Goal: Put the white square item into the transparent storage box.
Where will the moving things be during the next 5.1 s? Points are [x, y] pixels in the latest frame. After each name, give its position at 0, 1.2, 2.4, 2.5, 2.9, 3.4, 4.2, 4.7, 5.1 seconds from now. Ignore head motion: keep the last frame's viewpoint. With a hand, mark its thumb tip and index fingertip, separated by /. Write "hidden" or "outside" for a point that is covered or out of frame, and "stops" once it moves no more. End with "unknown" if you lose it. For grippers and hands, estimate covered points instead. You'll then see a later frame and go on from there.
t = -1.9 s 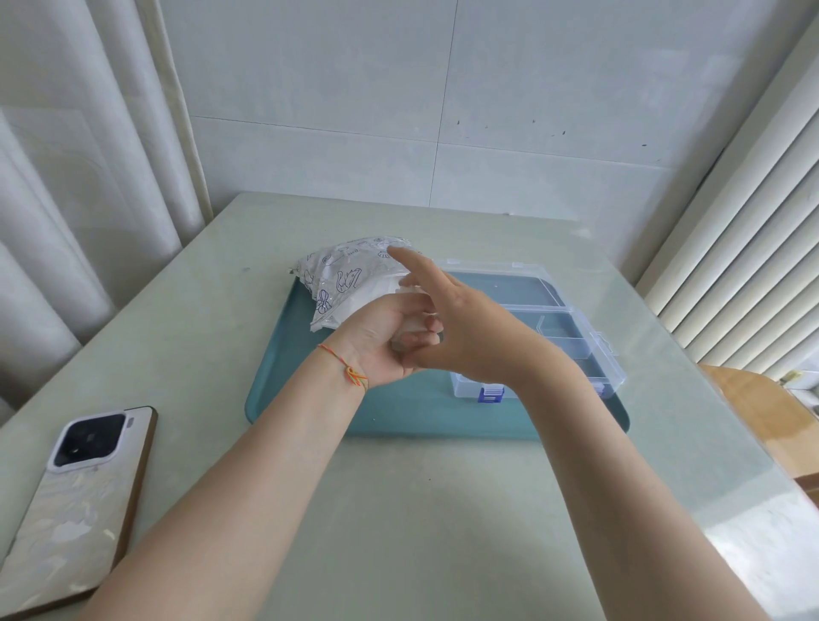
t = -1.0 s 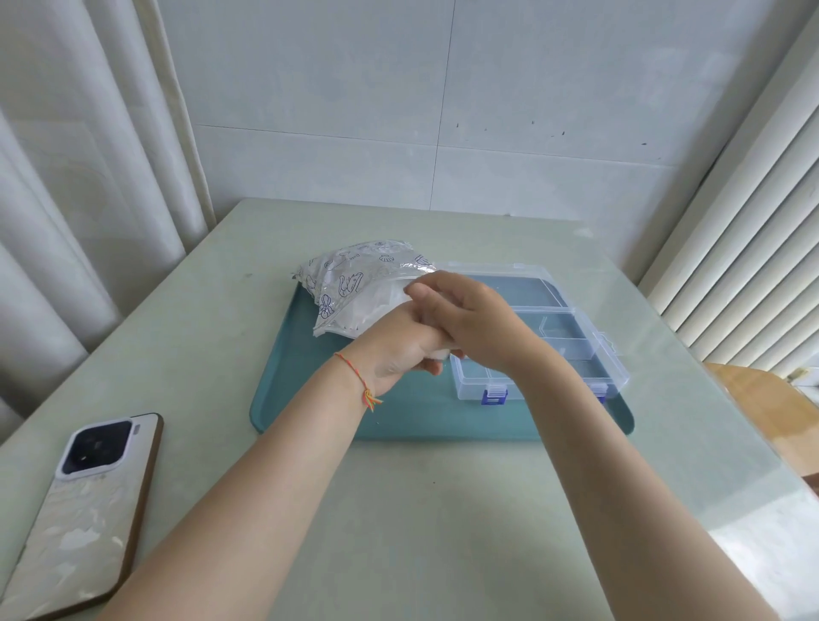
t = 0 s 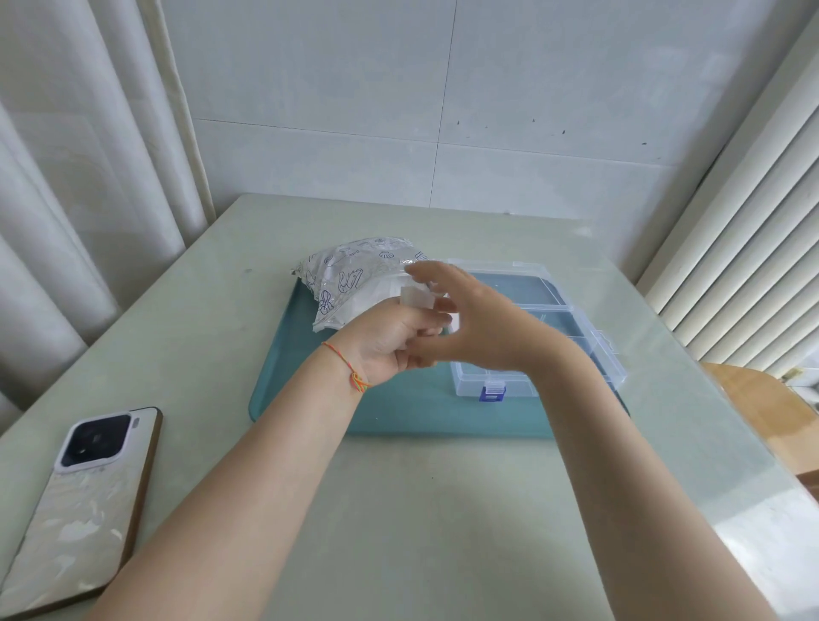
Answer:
silver printed foil bag: [357, 278] [357, 278] [357, 278] [357, 278] [379, 281] [383, 280] [362, 277] stops
stack of white square pads: [424, 307] [513, 296] [499, 336] stops
stack of white square pads: hidden hidden hidden hidden hidden hidden [397, 303] [448, 322] [443, 315]
left hand: [450, 324]/[452, 315] [484, 296]/[487, 302] [482, 313]/[480, 334] [460, 293]/[472, 300] [349, 282]/[364, 280] [349, 272]/[362, 275] [369, 315]/[377, 305] [416, 300]/[423, 321] [437, 282]/[461, 302]
right hand: [409, 338]/[403, 272] [520, 293]/[529, 283] [533, 310]/[539, 324] [516, 295]/[521, 312] [415, 306]/[403, 303] [388, 289]/[397, 301] [417, 306]/[417, 294] [467, 299]/[451, 293] [464, 301]/[464, 305]

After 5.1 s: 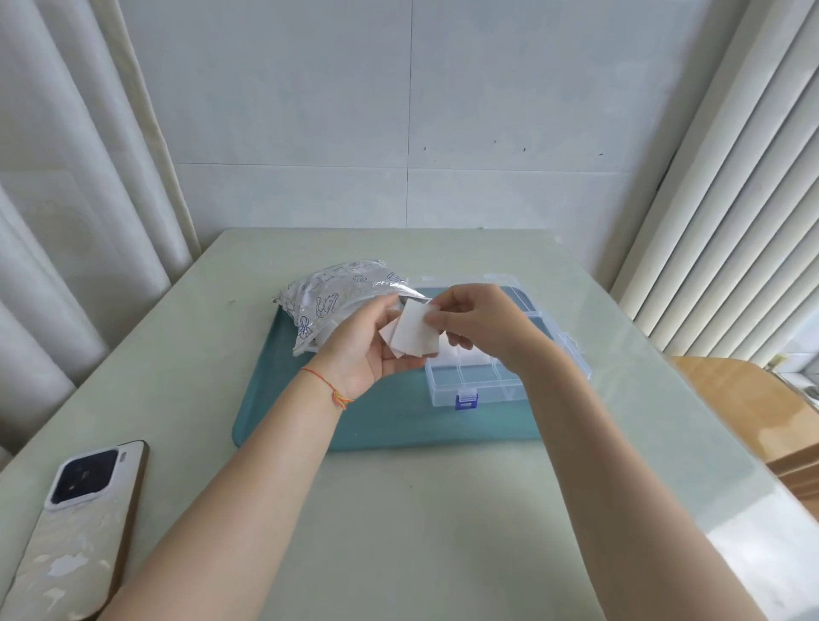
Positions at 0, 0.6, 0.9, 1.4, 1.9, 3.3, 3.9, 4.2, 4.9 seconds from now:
stack of white square pads: [412, 330] [410, 321] [413, 309] [396, 317] [398, 335] [308, 322] [353, 318] [361, 321] [381, 325]
left hand: [403, 300]/[429, 316] [403, 293]/[442, 323] [396, 298]/[431, 317] [391, 297]/[427, 290] [397, 284]/[427, 309] [313, 307]/[313, 300] [354, 309]/[359, 310] [355, 321]/[358, 321] [366, 326]/[373, 327]
right hand: [431, 315]/[432, 319] [430, 305]/[430, 311] [439, 292]/[441, 297] [419, 310]/[425, 315] [388, 369]/[393, 312] [372, 321]/[374, 323] [369, 315]/[380, 322] [383, 324]/[393, 321] [431, 334]/[428, 331]

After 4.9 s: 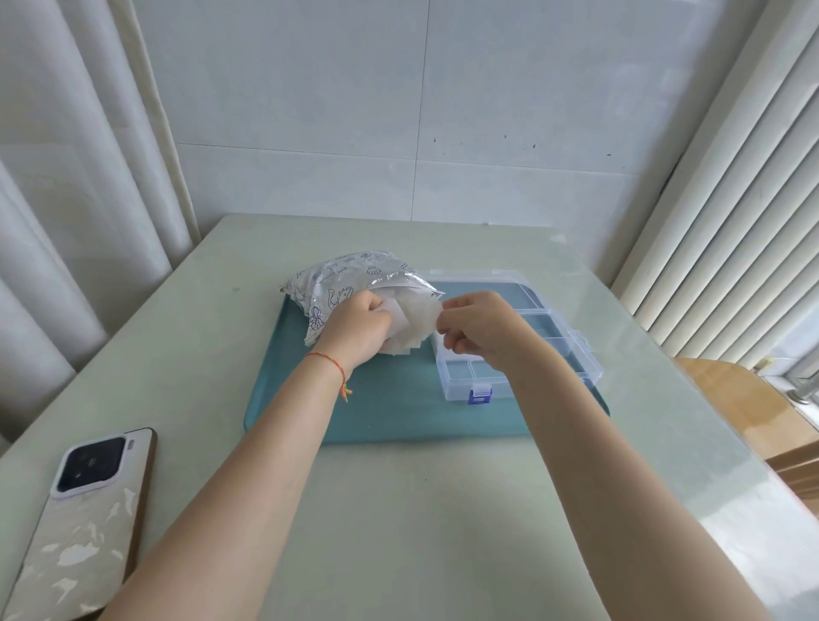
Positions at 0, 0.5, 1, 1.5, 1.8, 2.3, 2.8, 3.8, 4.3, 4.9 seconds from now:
stack of white square pads: [395, 318] [411, 326] [419, 311] [423, 322] [430, 338] [405, 340] [414, 330] [393, 340] [383, 341] [417, 330]
left hand: [381, 318]/[388, 320] [403, 319]/[412, 318] [412, 291]/[435, 300] [412, 308]/[419, 309] [432, 307]/[453, 320] [417, 320]/[415, 318] [410, 301]/[414, 315] [387, 333]/[382, 338] [369, 343]/[374, 344] [401, 328]/[414, 322]
right hand: [446, 329]/[441, 325] [468, 327]/[463, 336] [438, 313]/[442, 316] [455, 315]/[457, 312] [446, 319]/[440, 313] [430, 334]/[448, 336] [452, 316]/[455, 325] [419, 336]/[431, 319] [407, 338]/[415, 331] [454, 308]/[453, 315]

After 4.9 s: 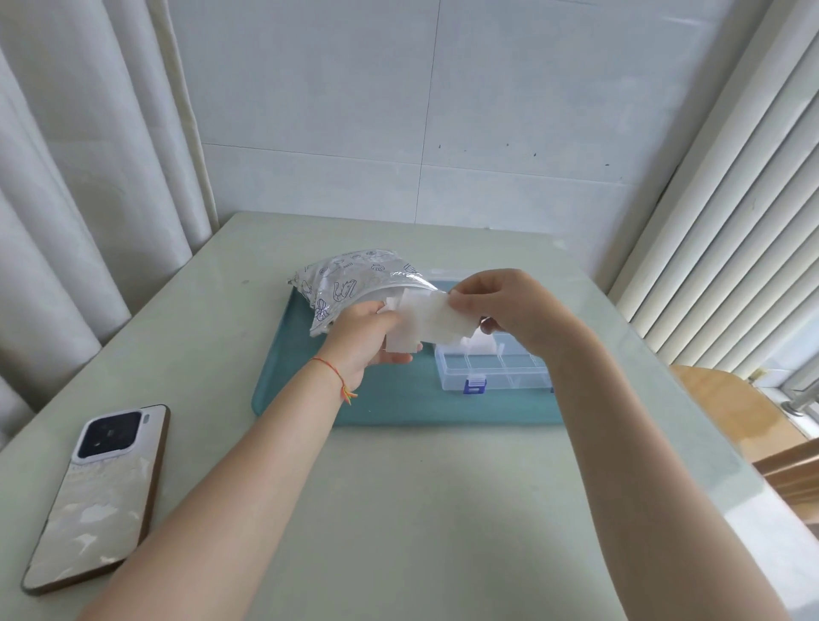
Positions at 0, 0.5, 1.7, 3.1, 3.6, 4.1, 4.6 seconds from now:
stack of white square pads: [417, 320] [443, 305] [429, 291] [437, 295] [425, 289] [437, 314] [430, 312]
left hand: [402, 319]/[414, 313] [438, 311]/[452, 300] [420, 320]/[428, 307] [418, 305]/[443, 300] [421, 299]/[434, 296] [433, 294]/[449, 306] [444, 311]/[447, 310]
right hand: [452, 300]/[452, 307] [458, 293]/[470, 298] [488, 280]/[480, 262] [451, 283]/[454, 288] [452, 296]/[454, 304] [450, 298]/[448, 295] [406, 344]/[426, 295]

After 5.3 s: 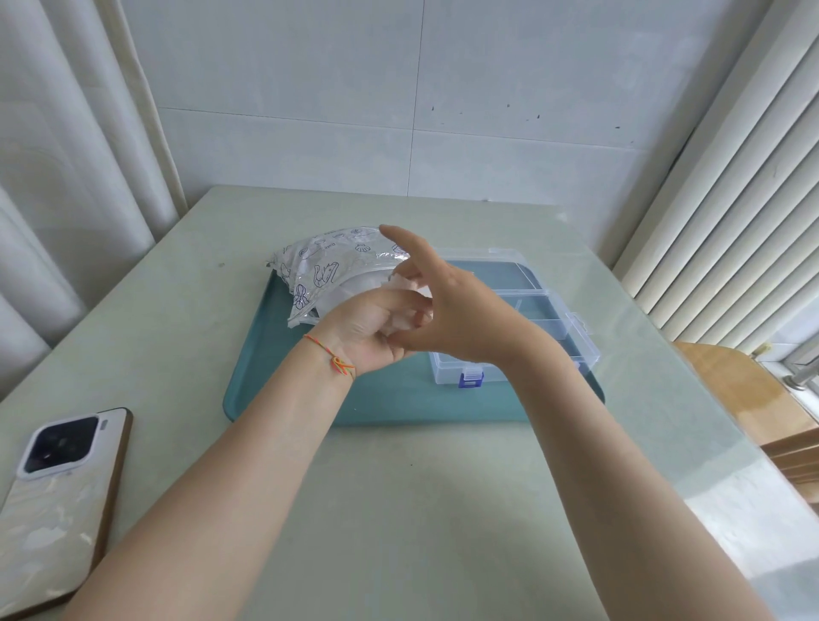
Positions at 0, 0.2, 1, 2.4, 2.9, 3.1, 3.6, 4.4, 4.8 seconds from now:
silver printed foil bag: [334, 268] [334, 268] [334, 268] [334, 268] [334, 268] [334, 268] [334, 268] [354, 267] [351, 267]
stack of white square pads: [407, 307] [400, 317] [409, 291] [485, 254] [525, 252] [529, 262] [488, 317] [458, 330] [458, 330]
left hand: [435, 310]/[431, 285] [436, 292]/[431, 282] [443, 306]/[448, 296] [490, 275]/[494, 267] [533, 291]/[534, 275] [490, 272]/[480, 246] [451, 296]/[469, 299] [375, 268]/[383, 264] [329, 292]/[344, 278]
right hand: [388, 338]/[382, 228] [389, 338]/[378, 229] [396, 336]/[388, 232] [445, 302]/[459, 251] [509, 262]/[504, 260] [525, 262]/[519, 260] [486, 303]/[492, 301] [428, 293]/[446, 312] [368, 298]/[393, 306]

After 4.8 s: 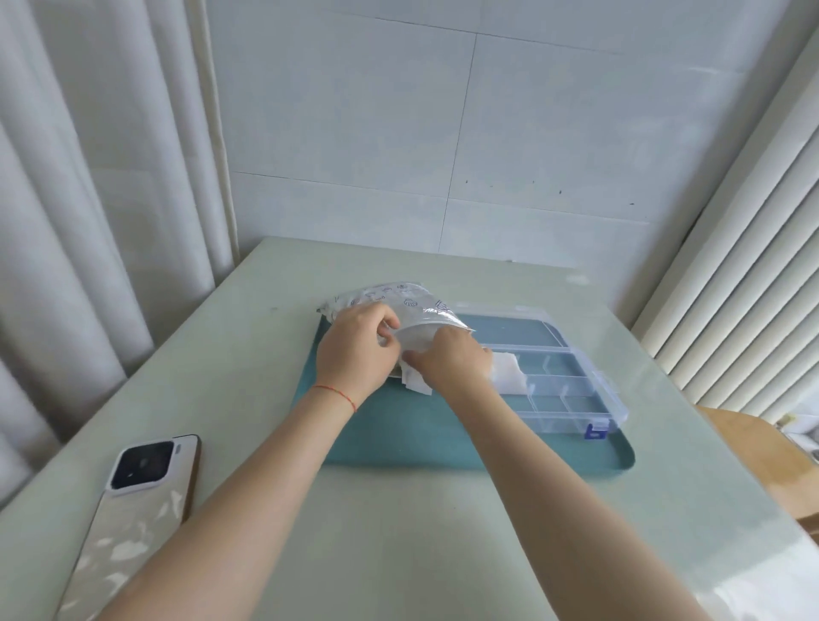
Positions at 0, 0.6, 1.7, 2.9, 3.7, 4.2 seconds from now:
stack of white square pads: [416, 374] [432, 357] [429, 356] [454, 375] [447, 327] [450, 337]
left hand: [381, 339]/[395, 328] [424, 363]/[427, 384] [418, 367]/[416, 375] [445, 369]/[451, 372] [429, 342]/[444, 325] [434, 341]/[452, 331]
right hand: [411, 346]/[432, 354] [440, 347]/[451, 360] [460, 356]/[459, 368] [458, 356]/[460, 351] [462, 327]/[466, 342] [457, 326]/[464, 325]

